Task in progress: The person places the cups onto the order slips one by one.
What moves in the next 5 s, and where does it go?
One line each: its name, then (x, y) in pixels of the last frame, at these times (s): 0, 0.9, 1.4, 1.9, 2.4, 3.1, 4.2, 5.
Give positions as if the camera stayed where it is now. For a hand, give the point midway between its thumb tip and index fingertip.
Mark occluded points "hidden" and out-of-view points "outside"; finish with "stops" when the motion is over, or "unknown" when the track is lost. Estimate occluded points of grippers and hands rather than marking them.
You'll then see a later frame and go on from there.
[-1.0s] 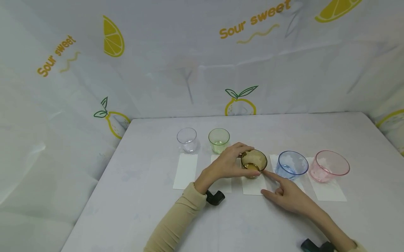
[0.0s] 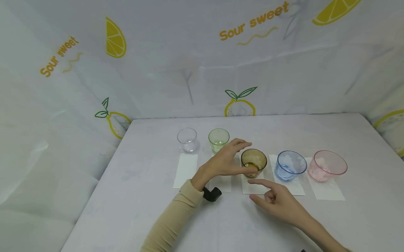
green glass cup: (219, 140) (219, 140) (219, 140) (219, 140) (219, 140) (219, 140) (215, 148) (217, 158)
left hand: (258, 158) (227, 136) (227, 135) (227, 136) (227, 137) (228, 138) (224, 148) (225, 157)
right hand: (254, 192) (231, 179) (225, 176) (228, 175) stops

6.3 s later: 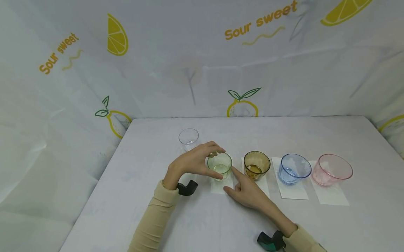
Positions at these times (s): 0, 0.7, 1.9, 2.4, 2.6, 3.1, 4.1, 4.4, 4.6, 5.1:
left hand: (228, 166) (228, 164) (230, 163) (229, 161) (224, 157) (201, 143) (196, 138) unknown
right hand: (233, 179) (233, 178) (233, 179) (234, 182) (233, 189) (220, 192) (196, 178) stops

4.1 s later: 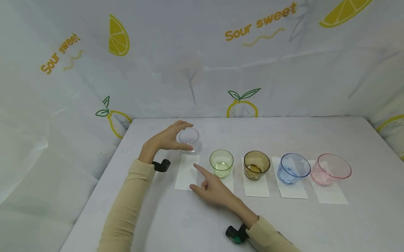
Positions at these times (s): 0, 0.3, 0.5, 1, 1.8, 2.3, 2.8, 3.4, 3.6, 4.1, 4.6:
clear glass cup: (189, 140) (189, 140) (189, 140) (189, 140) (189, 140) (187, 143) (183, 151) (183, 159) stops

